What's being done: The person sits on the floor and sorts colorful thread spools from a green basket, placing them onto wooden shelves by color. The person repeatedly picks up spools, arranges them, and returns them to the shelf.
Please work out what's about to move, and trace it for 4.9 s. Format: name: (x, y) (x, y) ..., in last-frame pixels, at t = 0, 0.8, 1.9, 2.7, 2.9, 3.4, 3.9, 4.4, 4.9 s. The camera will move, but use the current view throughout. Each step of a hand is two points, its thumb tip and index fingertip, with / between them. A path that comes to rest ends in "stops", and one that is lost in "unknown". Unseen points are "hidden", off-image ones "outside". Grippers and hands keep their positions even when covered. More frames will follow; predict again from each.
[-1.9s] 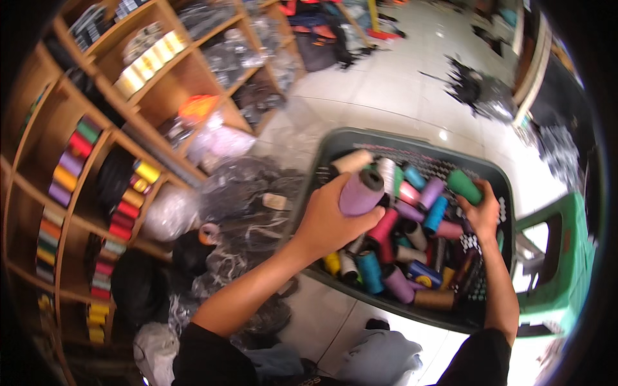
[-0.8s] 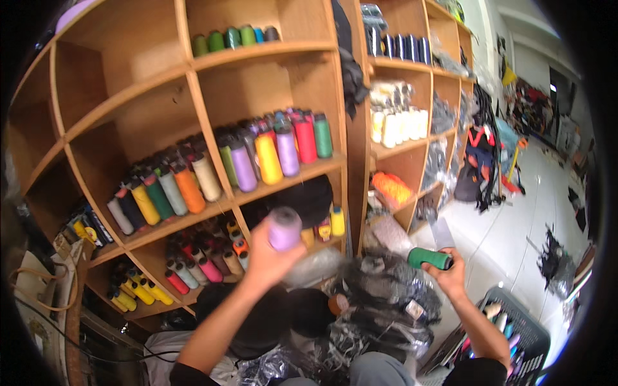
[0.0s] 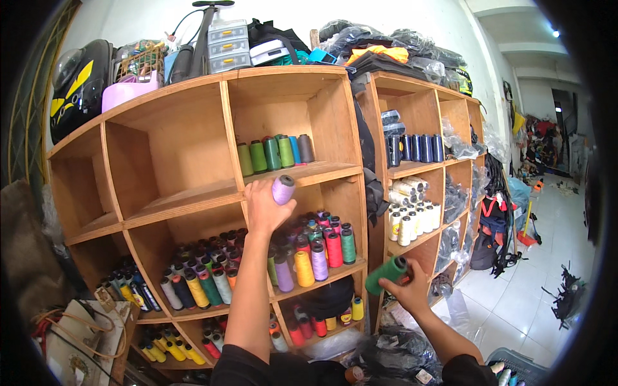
lavender thread spool: (282, 189) (287, 196) (283, 198) (273, 190) (273, 185) (326, 128) (317, 145) (315, 144) (309, 147)
emerald green thread spool: (386, 275) (301, 135) (296, 153) stops
left hand: (289, 201)/(279, 185) (292, 203)/(281, 187) (288, 203)/(277, 190) (289, 192)/(267, 182) (295, 198)/(267, 181) (284, 199)/(270, 184) (285, 194)/(274, 190) stops
right hand: (380, 283)/(397, 263) (294, 136)/(302, 126) (291, 140)/(302, 136) (276, 207)/(283, 192) (277, 192)/(283, 177) (320, 130)/(333, 125) (313, 144)/(318, 143) (321, 156)/(322, 150) (362, 227)/(367, 220)

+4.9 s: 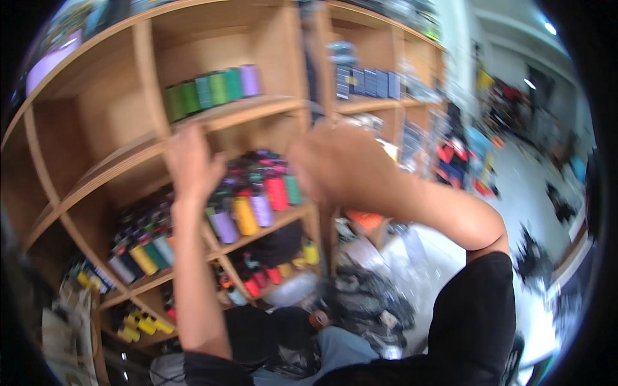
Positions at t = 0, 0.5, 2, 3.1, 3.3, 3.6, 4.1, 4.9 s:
left hand: (220, 150)/(206, 129) (441, 283)/(446, 275) (423, 378)/(424, 373) (429, 360)/(425, 358) (428, 359)/(424, 358) (427, 361)/(425, 359) (464, 351)/(473, 342) (461, 338)/(467, 326)
right hand: (306, 171)/(311, 162) (503, 326)/(504, 329) outside (455, 374)/(461, 370) (458, 375)/(464, 369) (490, 370)/(500, 354) (476, 375)/(488, 360) (491, 365)/(501, 356)

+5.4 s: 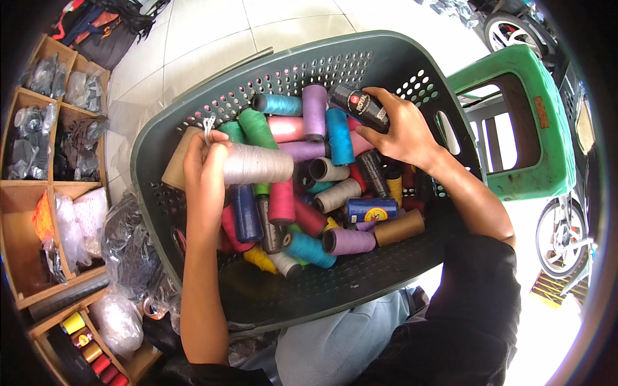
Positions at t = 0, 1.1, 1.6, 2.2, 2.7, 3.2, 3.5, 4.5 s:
off-white thread spool: (253, 164) (208, 140) (208, 150) (208, 153) (216, 151) (216, 153) (217, 152) (260, 154)
black wrapped thread spool: (360, 106) (358, 138) (367, 178) (377, 169) (385, 162) stops
gray thread spool: (329, 170) (329, 170) (329, 170) (329, 170) (324, 174) (320, 178) (320, 179) (334, 169)
left hand: (220, 142)/(227, 136) (187, 147)/(217, 117) (219, 126)/(221, 126) (225, 129)/(221, 126) (242, 135)/(229, 129) (240, 134)/(230, 129) (243, 135)/(230, 128) (261, 172)/(251, 138)
right hand: (366, 128)/(369, 92) (368, 153)/(363, 125) (385, 191)/(373, 163) (369, 152)/(364, 143) (316, 190)/(318, 182) (321, 193)/(315, 175) (320, 192)/(310, 167) (336, 182)/(327, 153)

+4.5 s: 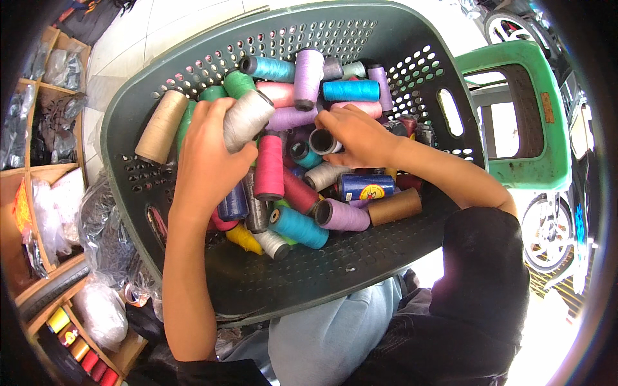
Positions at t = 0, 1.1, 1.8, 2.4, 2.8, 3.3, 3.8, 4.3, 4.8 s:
off-white thread spool: (246, 120) (239, 175) (249, 173) stops
gray thread spool: (326, 141) hidden hidden hidden (393, 104) stops
green wrapped spool with label: (185, 124) (185, 124) (198, 109) (208, 114) (295, 107) (369, 48) (382, 52) (381, 56) (365, 68)
green wrapped thread spool: (212, 96) (212, 96) (212, 96) (212, 96) (212, 96) (212, 96) (212, 96) (212, 96) (218, 110)
left hand: (246, 142)/(236, 103) (234, 144)/(222, 124) (200, 145)/(194, 125) (221, 101)/(197, 78) (258, 105)/(253, 81) (255, 122)/(246, 106) (258, 145)/(245, 121) (234, 131)/(204, 114) (233, 123)/(202, 105)
right hand: (328, 156)/(319, 124) (363, 112)/(362, 82) (362, 104)/(364, 82) (363, 99)/(365, 78) (322, 150)/(309, 88) (368, 66)/(376, 38) (382, 59)/(388, 33) (392, 57)/(389, 34) (379, 71)/(368, 50)

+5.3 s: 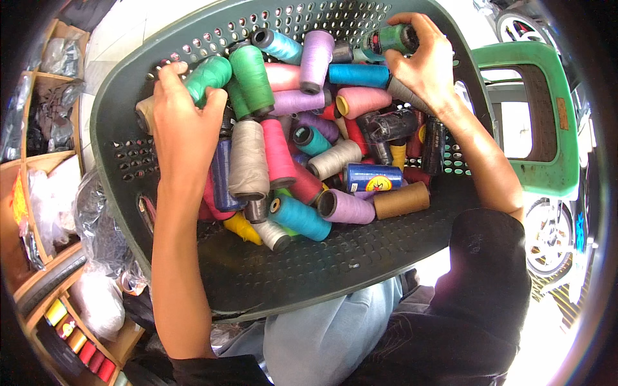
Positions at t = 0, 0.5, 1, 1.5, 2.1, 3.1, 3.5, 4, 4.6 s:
green wrapped spool with label: (389, 40) (385, 34) (362, 62) (346, 134) (338, 111) (335, 119) (331, 138) stops
green wrapped thread spool: (205, 80) (198, 58) (200, 63) (207, 71) (266, 125) (219, 128) (218, 127) (207, 123) (243, 126)
teal thread spool: (310, 139) (310, 139) (310, 139) (310, 139) (310, 139) (310, 139) (311, 140) (308, 118) (331, 95)
left hand: (210, 86)/(180, 66) (197, 56)/(140, 50) (205, 58)/(145, 48) (181, 57)/(161, 55) (257, 81)/(240, 80) (227, 76)/(211, 76) (252, 75)/(230, 76) (211, 56)/(205, 64) (238, 76)/(259, 104)
right hand: (398, 47)/(394, 20) (392, 37)/(408, 20) (377, 33)/(364, 38) (335, 124)/(349, 101) (350, 109)/(345, 77) (346, 112)/(334, 93) (329, 158)/(305, 141) (333, 128)/(312, 100) (351, 105)/(343, 85)

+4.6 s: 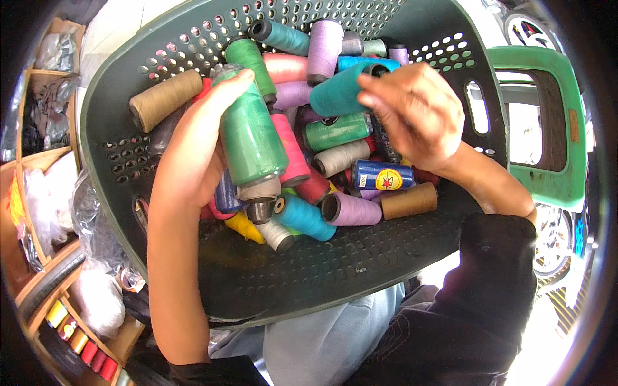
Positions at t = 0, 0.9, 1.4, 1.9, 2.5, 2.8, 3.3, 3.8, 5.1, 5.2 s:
green wrapped thread spool: (248, 130) (249, 137) (199, 81) (92, 334) outside outside hidden hidden hidden hidden
teal thread spool: (345, 91) (330, 118) (338, 78) (337, 118) outside outside hidden hidden hidden hidden
left hand: (241, 68)/(263, 98) (288, 117)/(266, 99) (250, 46)/(208, 31) (109, 338)/(70, 325) outside outside unknown
right hand: (365, 102)/(359, 81) (367, 125)/(349, 78) (339, 110)/(350, 60) (341, 136)/(345, 58) outside outside unknown

